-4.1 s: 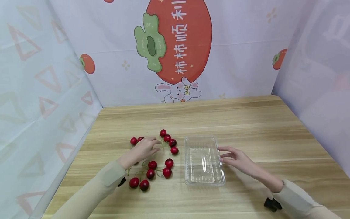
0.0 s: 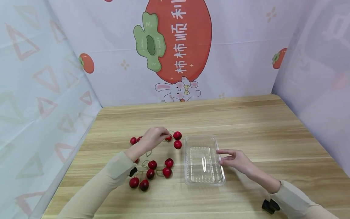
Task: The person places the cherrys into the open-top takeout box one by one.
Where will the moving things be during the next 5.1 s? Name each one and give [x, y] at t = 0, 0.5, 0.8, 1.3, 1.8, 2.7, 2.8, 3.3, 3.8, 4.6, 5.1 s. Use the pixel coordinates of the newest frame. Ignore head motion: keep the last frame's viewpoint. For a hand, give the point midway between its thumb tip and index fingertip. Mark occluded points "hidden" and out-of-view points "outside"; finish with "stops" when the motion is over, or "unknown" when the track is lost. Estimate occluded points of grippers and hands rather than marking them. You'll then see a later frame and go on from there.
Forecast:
pair of red cherries: [177, 140] [184, 142] [188, 145] [191, 149] stops
left hand: [169, 137] [176, 138] [180, 140] [185, 145] [186, 146] [186, 146] [186, 145] [184, 144] [177, 141] [167, 140] [164, 139]

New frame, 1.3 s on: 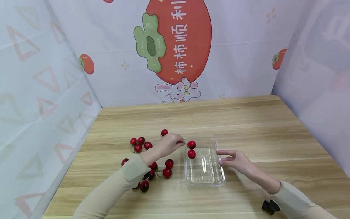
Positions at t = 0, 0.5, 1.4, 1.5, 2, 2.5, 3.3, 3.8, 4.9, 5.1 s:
left hand: [185, 145] [186, 147] [187, 146] [187, 146] [184, 144] [178, 142] [167, 140] [164, 139] stops

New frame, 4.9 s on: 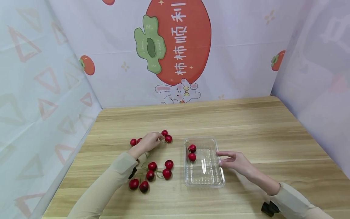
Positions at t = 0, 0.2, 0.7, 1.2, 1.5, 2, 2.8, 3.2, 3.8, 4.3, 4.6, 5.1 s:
pair of red cherries: [166, 136] [166, 136] [166, 136] [165, 137] [165, 136] [165, 135] [171, 134] [176, 134] [184, 136] [192, 141] [195, 143] [198, 147]
left hand: [162, 141] [163, 142] [163, 142] [164, 142] [163, 141] [163, 139] [168, 140] [172, 141] [180, 143] [188, 147] [190, 148] [193, 153]

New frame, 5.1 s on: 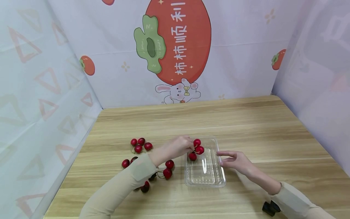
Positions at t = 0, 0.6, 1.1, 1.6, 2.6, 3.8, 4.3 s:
left hand: [193, 152] [194, 153] [195, 153] [196, 153] [187, 149] [161, 146] [154, 150]

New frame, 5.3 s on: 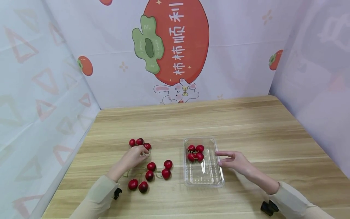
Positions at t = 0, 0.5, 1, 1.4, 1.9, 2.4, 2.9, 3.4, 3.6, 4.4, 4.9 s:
pair of red cherries: [144, 147] [144, 147] [144, 147] [144, 147] [145, 147] [144, 144] [146, 144] [148, 141] [151, 140] [162, 136] [173, 134]
left hand: [148, 156] [148, 157] [148, 157] [148, 157] [147, 157] [146, 154] [146, 152] [149, 150] [150, 150] [160, 147] [170, 145]

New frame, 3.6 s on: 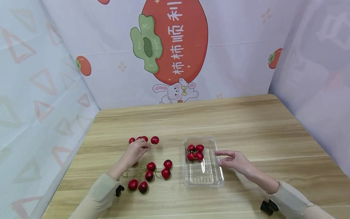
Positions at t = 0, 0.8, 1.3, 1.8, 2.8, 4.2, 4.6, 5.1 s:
pair of red cherries: [150, 140] [161, 136] [172, 134] [183, 136] [203, 147] [207, 150] stops
left hand: [150, 150] [159, 147] [170, 145] [181, 147] [199, 157] [202, 158] stops

